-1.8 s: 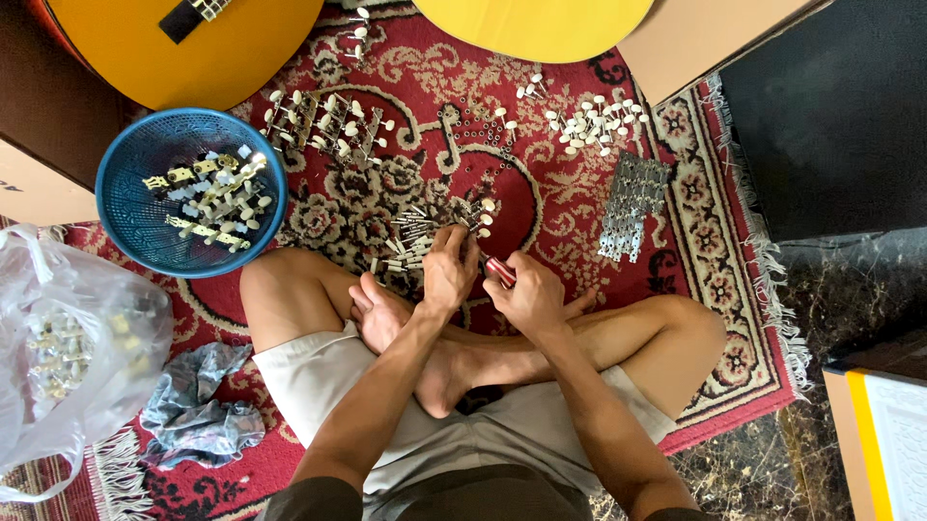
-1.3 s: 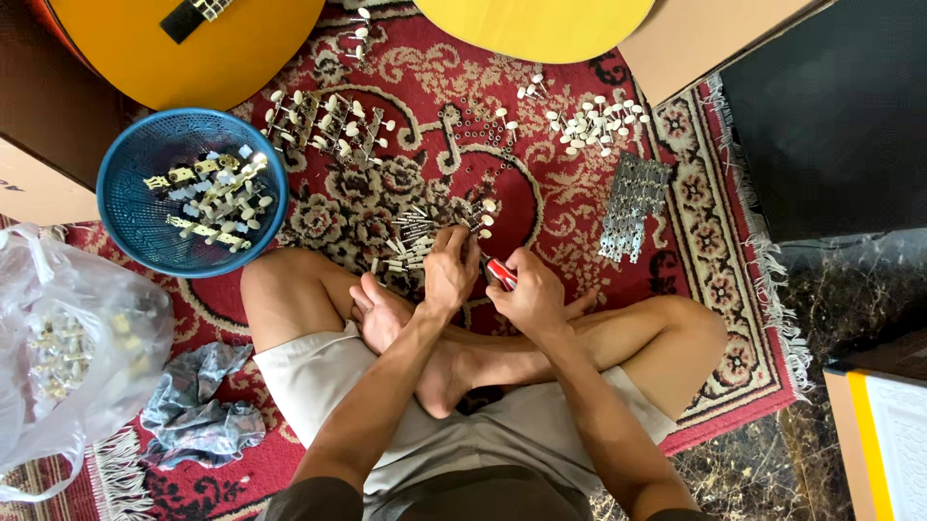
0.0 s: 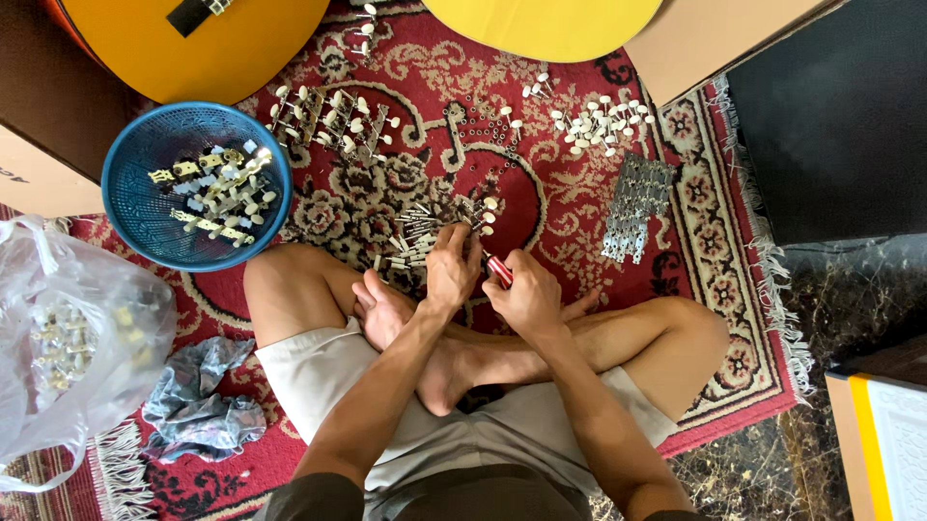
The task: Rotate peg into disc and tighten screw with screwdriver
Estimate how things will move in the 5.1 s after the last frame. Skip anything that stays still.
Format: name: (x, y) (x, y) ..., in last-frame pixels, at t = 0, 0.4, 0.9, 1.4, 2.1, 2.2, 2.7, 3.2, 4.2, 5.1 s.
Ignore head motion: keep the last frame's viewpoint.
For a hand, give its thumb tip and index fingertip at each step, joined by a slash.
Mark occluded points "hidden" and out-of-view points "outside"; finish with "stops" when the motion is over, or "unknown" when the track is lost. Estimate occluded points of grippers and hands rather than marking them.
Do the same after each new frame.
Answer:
screwdriver with stars-and-stripes handle: (498, 268) (499, 268) (501, 272) (541, 246) (525, 263) (532, 268) (534, 290) (529, 272) (515, 253) (516, 251)
assembled three-peg guitar tuner: (479, 219) (478, 218) (465, 209) (502, 270) (477, 266) (470, 267) (468, 284) (466, 273) (467, 254) (466, 252)
left hand: (478, 236)/(475, 233) (476, 235)/(473, 234) (473, 228)/(470, 234) (497, 255)/(500, 271) (472, 237)/(475, 235) (465, 235)/(472, 234) (470, 245)/(478, 247) (462, 228)/(480, 238) (478, 224)/(473, 239) (477, 221)/(470, 228)
right hand: (494, 277)/(509, 271) (495, 277)/(509, 270) (495, 271)/(501, 271) (517, 254)/(527, 248) (509, 269)/(516, 270) (533, 275)/(530, 265) (527, 298)/(530, 277) (532, 282)/(524, 262) (508, 264)/(522, 246) (511, 262)/(524, 246)

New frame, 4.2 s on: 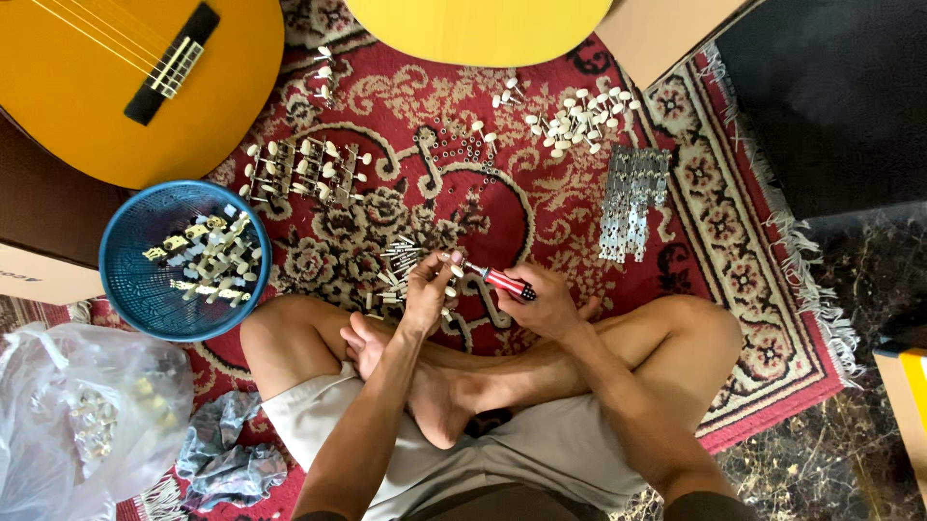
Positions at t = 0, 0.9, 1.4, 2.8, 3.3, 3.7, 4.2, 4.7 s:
left hand: (458, 254)/(456, 270) (457, 252)/(452, 259) (459, 255)/(455, 262) (460, 253)/(457, 263) (459, 251)/(458, 265) (468, 249)/(470, 269) (476, 255)/(472, 285) (480, 257)/(470, 297)
right hand: (493, 291)/(505, 272) (496, 290)/(508, 271) (499, 291)/(510, 270) (496, 289)/(503, 270) (499, 282)/(492, 266) (501, 287)/(479, 271) (513, 284)/(490, 269) (494, 294)/(481, 278)

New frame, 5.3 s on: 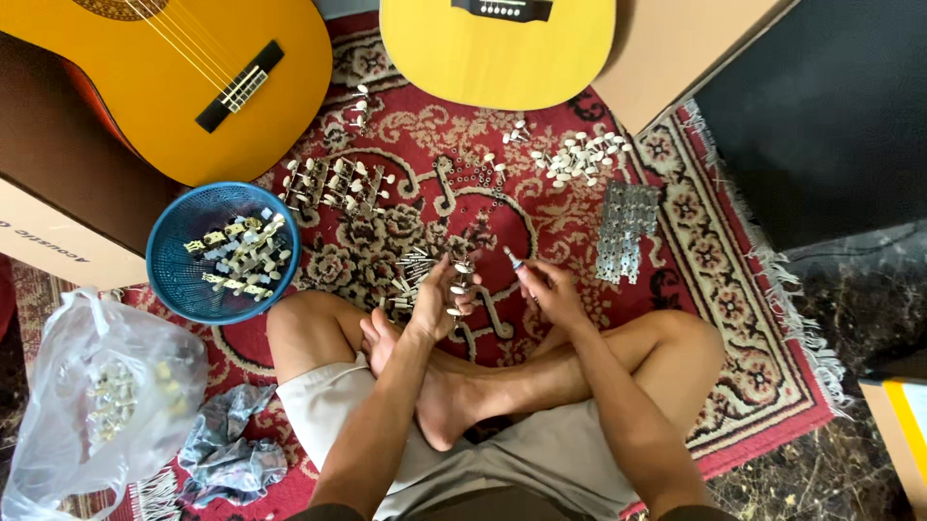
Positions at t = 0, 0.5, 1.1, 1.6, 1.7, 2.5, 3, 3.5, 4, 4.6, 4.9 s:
screwdriver with stars-and-stripes handle: (523, 271) (507, 295) (534, 287) (531, 284) (532, 283) (393, 96) (369, 81) (424, 140) (526, 274) (517, 288) (521, 280)
assembled three-peg guitar tuner: (459, 288) (477, 311) (496, 290) (502, 292) (503, 293) (386, 119) (364, 108) (378, 105) stops
left hand: (448, 251)/(480, 258) (482, 297)/(490, 292) (484, 299)/(483, 293) (486, 304)/(486, 301) (485, 305)/(481, 301) (429, 294)/(426, 304) (434, 292)/(427, 302) (434, 292)/(427, 305) (442, 300)/(427, 314) (437, 317)/(424, 325) (441, 312)/(426, 319)
right hand: (521, 270)/(513, 266) (486, 299)/(485, 284) (511, 276)/(517, 275) (512, 280)/(517, 274) (512, 280)/(516, 275) (399, 117)/(397, 109) (380, 102)/(379, 93) (416, 147)/(418, 151) (518, 279)/(528, 287) (507, 300)/(521, 299) (511, 287)/(524, 291)

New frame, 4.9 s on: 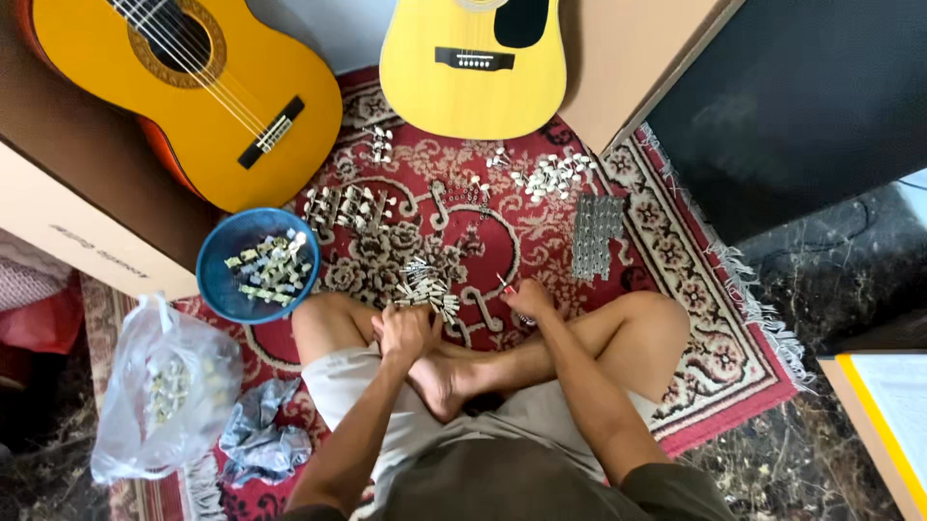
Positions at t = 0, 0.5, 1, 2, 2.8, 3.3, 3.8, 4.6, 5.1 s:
metal tuner base plate: (604, 259) (604, 259) (604, 259) (604, 259) (604, 259) (604, 259) (610, 261) (601, 245) (474, 323)
left hand: (442, 317)/(430, 324) (438, 322)/(428, 327) (437, 326)/(426, 330) (439, 313)/(427, 320) (434, 300)/(429, 315) (431, 300)/(427, 318) (433, 301)/(425, 319) (441, 308)/(433, 313) (471, 304)/(481, 310)
right hand: (502, 296)/(515, 300) (500, 307)/(511, 308) (503, 303)/(515, 314) (498, 301)/(510, 304) (499, 291)/(506, 274) (551, 252)/(548, 250) (621, 261)/(622, 263) (602, 242)/(609, 232) (479, 331)/(476, 317)

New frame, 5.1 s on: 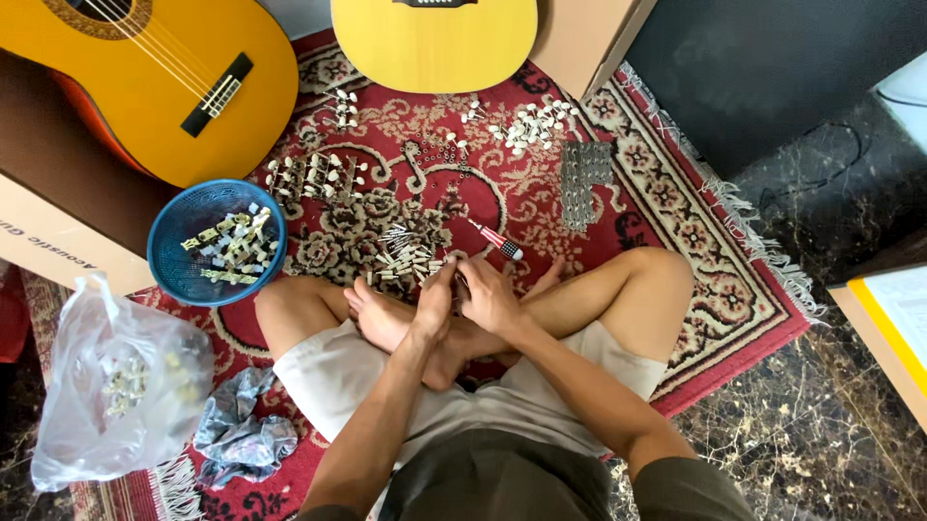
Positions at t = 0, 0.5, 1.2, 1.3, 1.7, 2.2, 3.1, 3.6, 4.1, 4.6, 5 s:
metal tuner base plate: (456, 278) (358, 259) (355, 267) (360, 263) (378, 247) (394, 234) (426, 227) (442, 244) (449, 246) (452, 228) (457, 225)
white-knobbed tuning peg: hidden hidden hidden hidden hidden hidden (494, 234) (448, 231) (454, 225) (456, 213) (463, 219)
left hand: (452, 258)/(463, 266) (350, 245)/(377, 248) (350, 260)/(369, 269) (355, 256)/(375, 272) (376, 237)/(385, 237) (394, 225)/(402, 236) (421, 221)/(433, 220) (428, 248)/(441, 227) (437, 250)/(450, 233) (445, 231)/(456, 214) (451, 230)/(458, 214)
right hand: (461, 284)/(457, 268) (438, 244)/(440, 243) (413, 210)/(414, 209) (429, 198)/(430, 195) (522, 147)/(523, 148) (518, 132)/(524, 131) (497, 230)/(492, 216) (458, 235)/(445, 228) (462, 228)/(454, 221) (456, 213)/(456, 206) (460, 218)/(469, 216)

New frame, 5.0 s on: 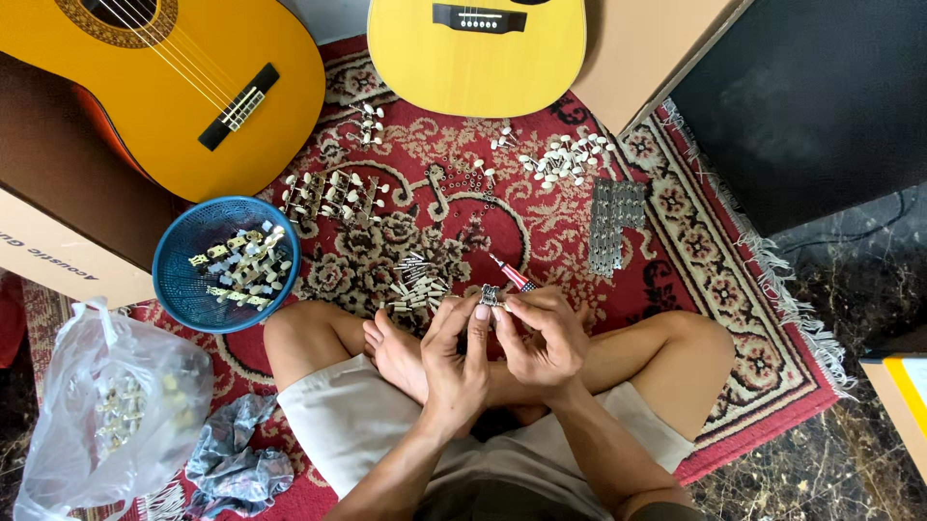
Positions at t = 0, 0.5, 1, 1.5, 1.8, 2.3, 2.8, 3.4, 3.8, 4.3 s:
metal tuner base plate: (490, 305) (468, 308) (472, 308) (421, 272) (424, 267) (387, 267) (398, 263) (468, 285) (469, 293) (470, 293)
white-knobbed tuning peg: (498, 304) (482, 308) (485, 306) (440, 269) (439, 261) (394, 254) (409, 252) (482, 266) stops
left hand: (482, 309)/(491, 291) (461, 313)/(470, 299) (465, 308)/(475, 301) (425, 277)/(442, 284) (425, 263)/(433, 262) (380, 261)/(387, 263) (394, 258)/(401, 263) (471, 270)/(467, 267) (472, 277)/(468, 275) (472, 279)/(469, 278)
right hand: (495, 302)/(506, 300) (478, 316)/(482, 296) (485, 309)/(485, 319) (490, 296)/(486, 300) (515, 250)/(515, 248) (467, 244)/(467, 239) (446, 289)/(449, 283) (478, 279)/(475, 274) stops

